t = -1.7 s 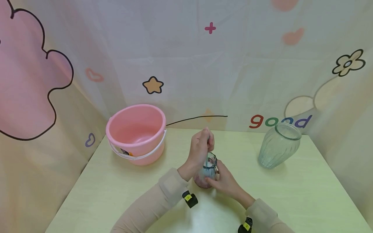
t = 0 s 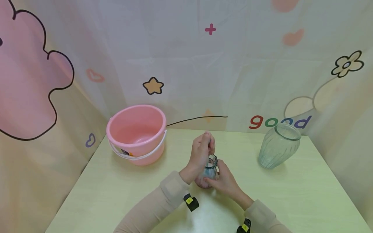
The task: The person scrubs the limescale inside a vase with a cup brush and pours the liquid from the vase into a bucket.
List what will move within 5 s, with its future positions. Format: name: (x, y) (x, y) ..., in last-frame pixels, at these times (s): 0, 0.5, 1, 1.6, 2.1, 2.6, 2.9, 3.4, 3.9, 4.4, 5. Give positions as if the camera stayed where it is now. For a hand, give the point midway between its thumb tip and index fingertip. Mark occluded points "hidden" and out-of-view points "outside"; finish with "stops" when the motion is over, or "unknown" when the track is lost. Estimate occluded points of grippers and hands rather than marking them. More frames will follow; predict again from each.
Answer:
left hand: (210, 139) (207, 132) (207, 134) (208, 139) (209, 136) (210, 133) (211, 137) (212, 141) (211, 141) (208, 134) (210, 135)

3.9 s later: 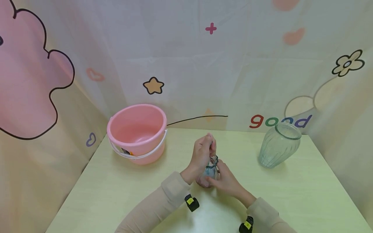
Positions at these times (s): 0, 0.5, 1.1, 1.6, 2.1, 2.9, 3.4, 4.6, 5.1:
left hand: (211, 140) (208, 133) (211, 134) (214, 140) (212, 139) (211, 132) (211, 138) (211, 137) (211, 132)

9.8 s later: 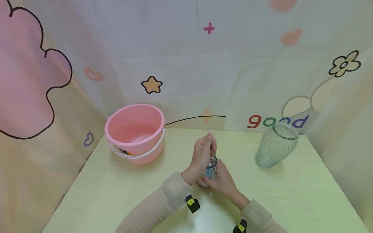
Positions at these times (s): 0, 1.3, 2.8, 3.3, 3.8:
cup brush with white sponge head and blue handle: (209, 163) (208, 156) (208, 153) (208, 149) (208, 147)
left hand: (212, 140) (212, 130) (213, 122) (213, 116) (214, 114)

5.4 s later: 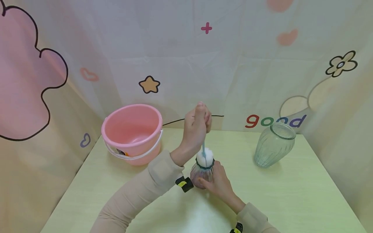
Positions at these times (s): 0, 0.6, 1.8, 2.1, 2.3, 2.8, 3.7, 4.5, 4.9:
cup brush with white sponge head and blue handle: (203, 146) hidden (164, 155) (163, 168) (164, 174) (166, 181) (170, 178) (170, 176) (168, 175)

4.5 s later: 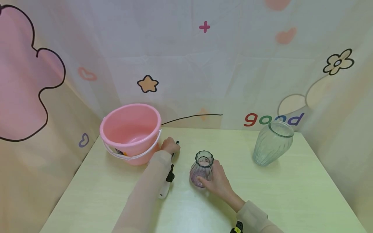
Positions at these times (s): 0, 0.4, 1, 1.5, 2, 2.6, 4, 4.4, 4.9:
small purple-tinted glass vase with scalloped rim: (201, 170) (201, 170) (201, 170) (201, 170) (201, 170) (201, 170) (198, 152) (194, 130) (187, 115)
left hand: (178, 146) (180, 142) (188, 134) (177, 126) (138, 116) (109, 120) (110, 125) stops
right hand: (203, 166) (203, 165) (202, 165) (203, 165) (203, 166) (203, 165) (200, 149) (195, 132) (189, 117)

